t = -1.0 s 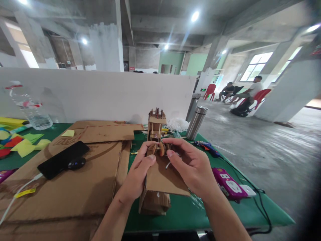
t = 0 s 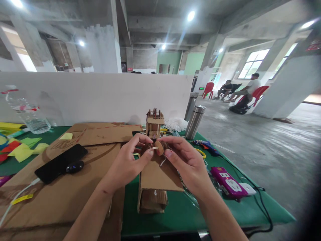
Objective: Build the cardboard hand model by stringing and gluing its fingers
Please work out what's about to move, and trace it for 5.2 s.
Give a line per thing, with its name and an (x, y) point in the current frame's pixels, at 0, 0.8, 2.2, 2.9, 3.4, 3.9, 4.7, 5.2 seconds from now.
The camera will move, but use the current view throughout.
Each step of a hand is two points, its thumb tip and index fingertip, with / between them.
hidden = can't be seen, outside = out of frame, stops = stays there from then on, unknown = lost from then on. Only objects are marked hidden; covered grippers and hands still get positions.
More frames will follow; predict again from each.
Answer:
cardboard pulley wheel assembly with flat plate: (159, 160) (156, 160) (173, 175) (177, 178) (175, 177) (175, 176) (175, 172) (176, 150)
scissors with red and yellow handles: (199, 154) (199, 154) (199, 154) (199, 154) (199, 154) (188, 157) (279, 186) (310, 224)
left hand: (152, 149)/(152, 145) (156, 155)/(157, 144) (184, 190)/(182, 161) (181, 180)/(185, 166) (180, 178)/(185, 165) (184, 177)/(185, 164) (185, 176)/(181, 159) (182, 153)/(182, 142)
right hand: (166, 150)/(161, 141) (164, 152)/(161, 142) (191, 176)/(184, 173) (191, 177)/(188, 177) (198, 148)/(194, 147) (188, 157)/(188, 153) (262, 181)/(220, 179) (286, 215)/(241, 217)

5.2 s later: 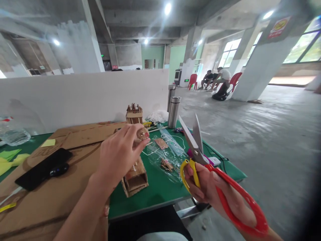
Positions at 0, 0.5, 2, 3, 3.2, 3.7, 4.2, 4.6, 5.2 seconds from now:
cardboard pulley wheel assembly with flat plate: (140, 138) (144, 151) stops
scissors with red and yellow handles: (207, 167) hidden (169, 182) (168, 182) (168, 182) (166, 182) stops
left hand: (146, 139)/(144, 130) (152, 152)/(146, 144) (151, 156)/(146, 141) (151, 155)/(145, 144) (151, 155)/(146, 143) (148, 154)/(144, 141) stops

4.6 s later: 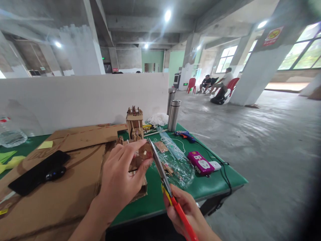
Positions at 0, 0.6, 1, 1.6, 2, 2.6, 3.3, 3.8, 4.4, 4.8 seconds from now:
cardboard pulley wheel assembly with flat plate: (142, 155) (144, 156) (144, 156) (143, 156) (143, 156) (142, 155) (141, 155) (139, 154) (132, 155) (135, 157)
scissors with red and yellow handles: hidden hidden hidden hidden hidden hidden hidden (192, 176) (174, 149) (174, 147)
left hand: (149, 157)/(147, 143) (148, 157)/(147, 145) (148, 158)/(147, 145) (145, 157)/(148, 143) (146, 157)/(146, 142) (146, 156)/(144, 144) (145, 156)/(144, 144) (144, 156)/(142, 146) (137, 157)/(135, 146) (139, 159)/(137, 147)
right hand: (169, 208)/(171, 210) (168, 207)/(162, 207) (164, 203)/(168, 208) (162, 203)/(165, 208) (161, 203)/(166, 208) (159, 201)/(166, 208) (160, 201)/(166, 208) (183, 175)/(192, 188) (174, 147)/(179, 148) (174, 145)/(179, 144)

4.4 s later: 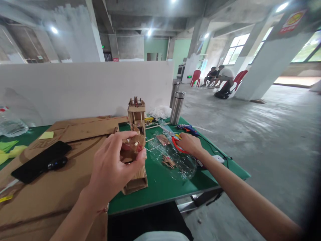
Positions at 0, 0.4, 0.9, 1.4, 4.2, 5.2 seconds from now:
cardboard pulley wheel assembly with flat plate: (133, 147) (137, 149) (138, 149) stops
left hand: (138, 149)/(136, 137) (141, 151)/(139, 138) (142, 150)/(140, 140) stops
right hand: (175, 139)/(180, 141) (176, 138)/(180, 137) (161, 168)/(157, 170) (160, 168)/(159, 171) unknown

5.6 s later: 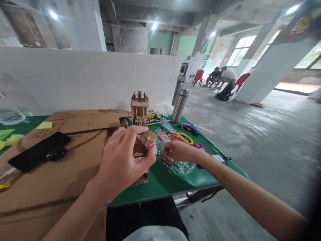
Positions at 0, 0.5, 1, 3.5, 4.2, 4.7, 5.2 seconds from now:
cardboard pulley wheel assembly with flat plate: (145, 143) (146, 143) (145, 143) (146, 143) (145, 143) (145, 143) (139, 138)
left hand: (149, 144)/(148, 133) (150, 144)/(149, 134) (150, 145)/(149, 134) (150, 145)/(149, 133) (148, 145)/(150, 132) (147, 145)/(149, 133) (139, 140)/(145, 121)
right hand: (169, 153)/(166, 156) (165, 218)/(161, 219) (160, 218)/(156, 218) (180, 200)/(180, 204) (174, 155)/(165, 154) (163, 164)/(160, 167) (162, 137)/(157, 130)

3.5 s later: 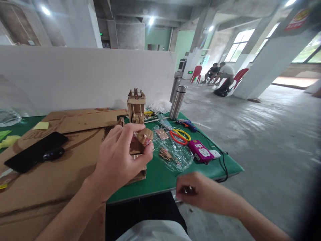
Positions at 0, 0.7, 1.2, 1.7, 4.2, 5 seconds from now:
cardboard pulley wheel assembly with flat plate: (142, 141) (141, 141) (140, 141) (134, 136) (125, 139) (124, 141)
left hand: (146, 142)/(144, 131) (144, 143)/(145, 129) (143, 142)/(145, 130) (134, 137)/(140, 118) unknown
right hand: (178, 195)/(178, 199) (171, 151)/(163, 151) (161, 161)/(158, 164) (158, 134)/(154, 128) (129, 124)/(123, 117) (131, 126)/(127, 119)

